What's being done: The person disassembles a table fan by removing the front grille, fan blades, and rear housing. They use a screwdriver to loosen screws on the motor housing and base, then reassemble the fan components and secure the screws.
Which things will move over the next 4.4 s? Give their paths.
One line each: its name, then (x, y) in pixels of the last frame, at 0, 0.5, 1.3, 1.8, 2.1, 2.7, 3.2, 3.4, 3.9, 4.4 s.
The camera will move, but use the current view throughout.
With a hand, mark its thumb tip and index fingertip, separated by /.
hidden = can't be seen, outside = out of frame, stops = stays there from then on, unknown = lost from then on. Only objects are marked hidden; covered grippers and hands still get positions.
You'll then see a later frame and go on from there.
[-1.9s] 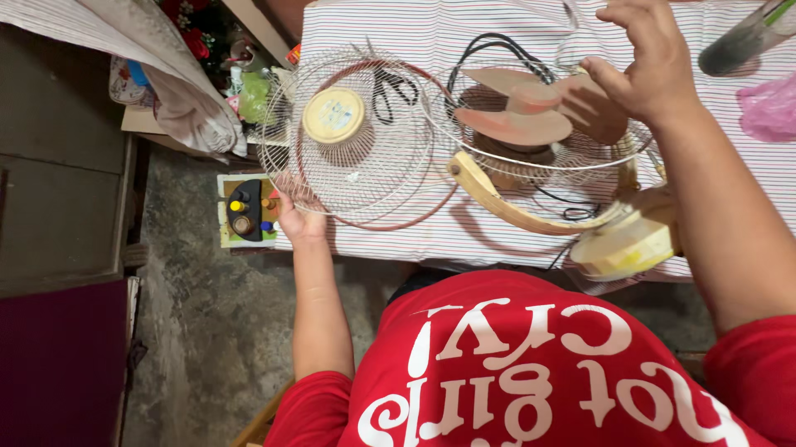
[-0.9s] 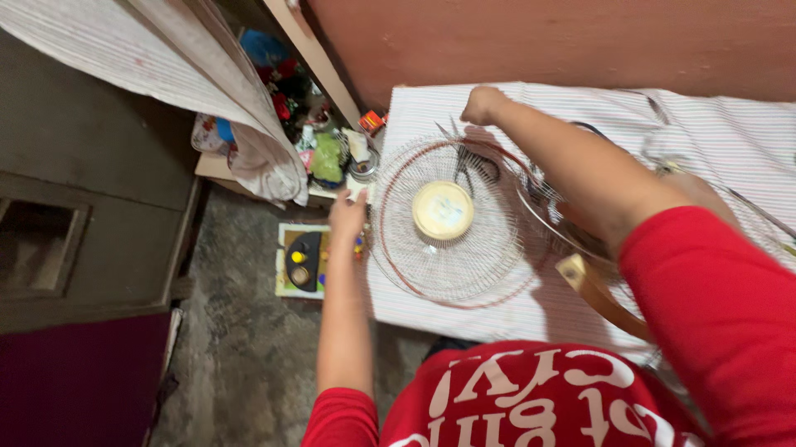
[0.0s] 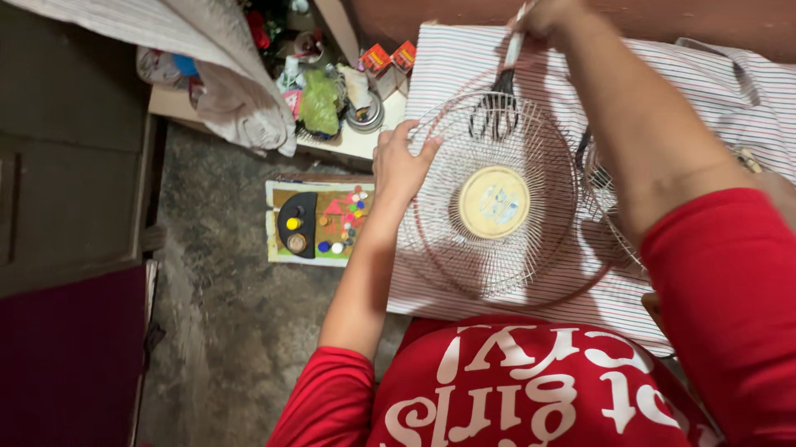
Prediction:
round wire fan grille with red rim: (493, 201) (471, 207) stops
black-handled scissors: (502, 87) (412, 96) (271, 244) (286, 218) (298, 216) (294, 225) (289, 235) stops
cream table fan with brown blades: (616, 205) (616, 205) (616, 205) (616, 205) (616, 205) (616, 205) (616, 205) (616, 205) (716, 209) (748, 194)
left hand: (438, 141)/(413, 124) (425, 163)/(367, 138) (301, 262)/(274, 261) (296, 244)/(278, 221) (304, 254)/(285, 217) (290, 235)/(259, 213) (490, 238)/(467, 199) (568, 208)/(539, 184) (577, 149)/(577, 145) (614, 199)/(600, 143)
right hand: (498, 50)/(505, 52) (414, 90)/(421, 92) (336, 215)/(335, 195) (329, 283)/(327, 264) (321, 286)/(318, 267) (361, 274)/(360, 251) (731, 303)/(763, 296) outside outside outside

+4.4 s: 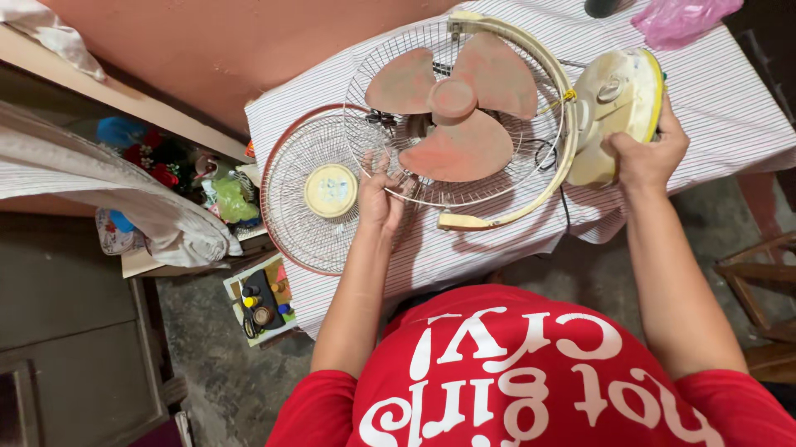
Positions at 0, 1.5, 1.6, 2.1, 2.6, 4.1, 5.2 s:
cream table fan with brown blades: (491, 122) (473, 85) (485, 72) (529, 74) (534, 89) (594, 86) (576, 61)
black power cord: (383, 118) (383, 118) (383, 118) (383, 118) outside (344, 27) outside
left hand: (391, 181)/(370, 150) (445, 133)/(363, 71) (500, 121)/(409, 56) (583, 136)/(502, 60) (496, 8)/outside (286, 58)/(269, 49) outside
right hand: (612, 134)/(647, 84) (537, 116)/(571, 71) (581, 141)/(558, 78) (564, 191)/(590, 128) (586, 212)/(587, 188) (691, 152)/(703, 147) (697, 131)/(699, 127)

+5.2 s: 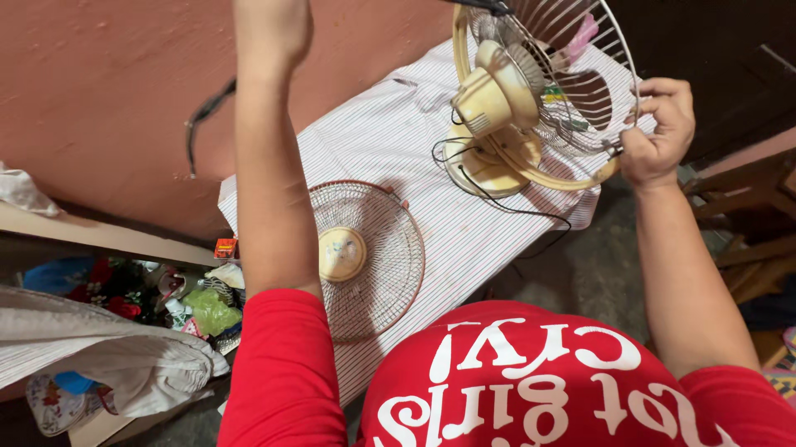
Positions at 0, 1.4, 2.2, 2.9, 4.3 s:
cream table fan with brown blades: (522, 99) (525, 88) (509, 89) (503, 86) (505, 95)
black power cord: (211, 106) (473, 43) outside (342, 114) (337, 148)
left hand: (296, 3)/(299, 5) (486, 32)/(473, 10) outside (238, 98)/(237, 101) (381, 96)/(364, 80)
right hand: (633, 125)/(633, 121) (616, 129)/(613, 120) (623, 117)/(619, 107) (613, 104)/(608, 101) (617, 111)/(609, 107)

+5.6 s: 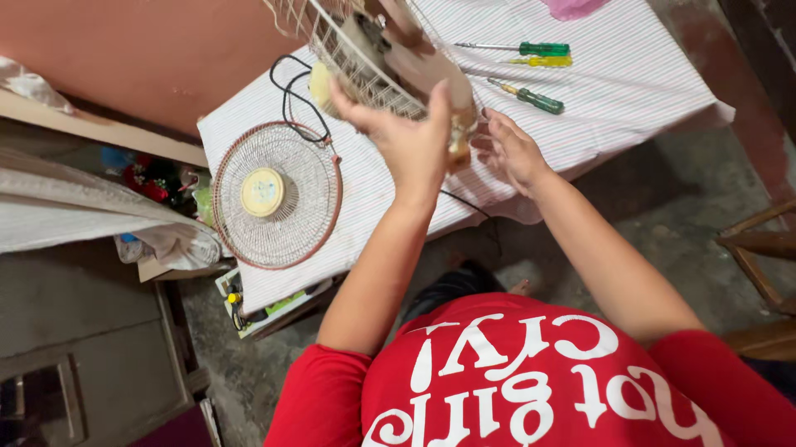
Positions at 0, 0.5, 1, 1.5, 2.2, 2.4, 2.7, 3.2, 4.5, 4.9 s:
cream table fan with brown blades: (392, 62) (345, 103) (340, 120) (335, 121) (339, 124) (336, 127) (338, 137) (372, 158) (360, 140) (355, 135)
black power cord: (294, 97) (294, 97) (294, 97) (294, 97) (294, 97) (294, 97) (294, 97) (294, 97) (362, 261) (346, 266)
left hand: (442, 86)/(327, 76) (362, 169)/(279, 121) (306, 211)/(241, 153) (337, 236)/(304, 246) (228, 223)/(238, 203) (229, 215)/(240, 198) (232, 221)/(242, 203) (352, 232)/(340, 235) (397, 245)/(381, 242) (370, 220)/(338, 227)
right hand: (494, 121)/(481, 113) (467, 80)/(454, 85) (408, 35)/(398, 30) (375, 9)/(358, 20) outside/(384, 1) (409, 5)/(387, 6) (422, 34)/(409, 35) (415, 173)/(415, 158) (419, 167)/(407, 166) (442, 71)/(440, 70)

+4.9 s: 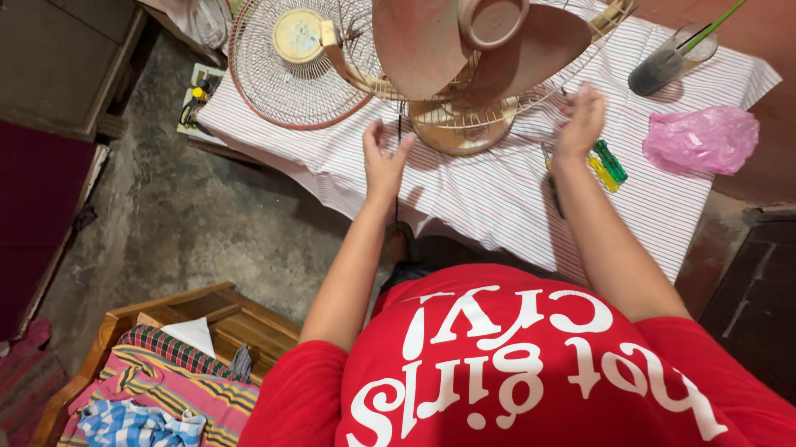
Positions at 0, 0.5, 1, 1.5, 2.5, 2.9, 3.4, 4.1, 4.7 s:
cream table fan with brown blades: (470, 60) (490, 8) (473, 23) (452, 44) (470, 50) (479, 41) (483, 22) outside outside
left hand: (411, 138)/(379, 118) (419, 24)/outside (403, 26)/(399, 33) (387, 36)/(391, 60) (471, 111)/(458, 96) (444, 70)/(442, 83) (419, 28)/(423, 52) outside outside
right hand: (580, 85)/(577, 83) outside outside (607, 9)/outside (583, 20)/(570, 14) (599, 17)/outside outside outside outside

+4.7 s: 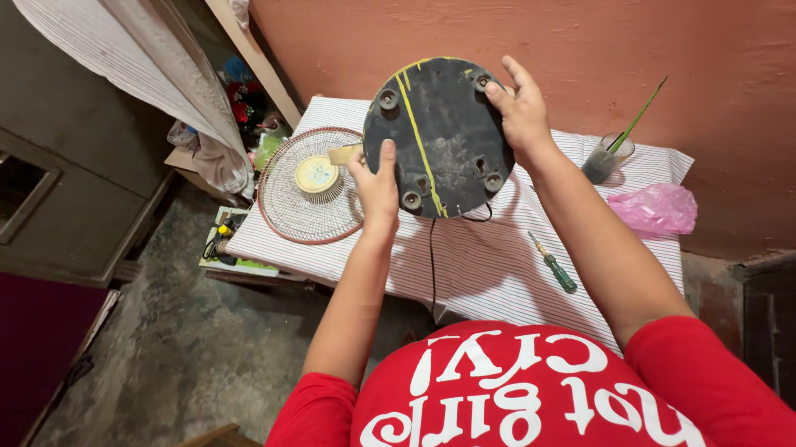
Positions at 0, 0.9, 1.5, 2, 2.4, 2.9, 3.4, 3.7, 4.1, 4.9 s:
cream table fan with brown blades: (435, 137) (466, 175) (464, 205) (481, 219) (496, 234) (479, 217) (469, 204) (463, 194) (441, 175) (432, 177)
left hand: (380, 145)/(365, 145) (418, 193)/(417, 182) (467, 260)/(453, 238) (509, 298)/(485, 267) (472, 263)/(470, 248) (472, 258)/(477, 238) (399, 178)/(401, 181) (400, 187)/(399, 173) (374, 178)/(365, 133) (361, 188)/(351, 142)
right hand: (491, 87)/(506, 61) (562, 139)/(534, 138) (587, 208)/(558, 197) (590, 236)/(558, 231) (596, 243)/(563, 243) (644, 241)/(597, 225) (587, 215)/(580, 225) (555, 225)/(578, 215) (521, 221)/(554, 196) (508, 225)/(540, 198)

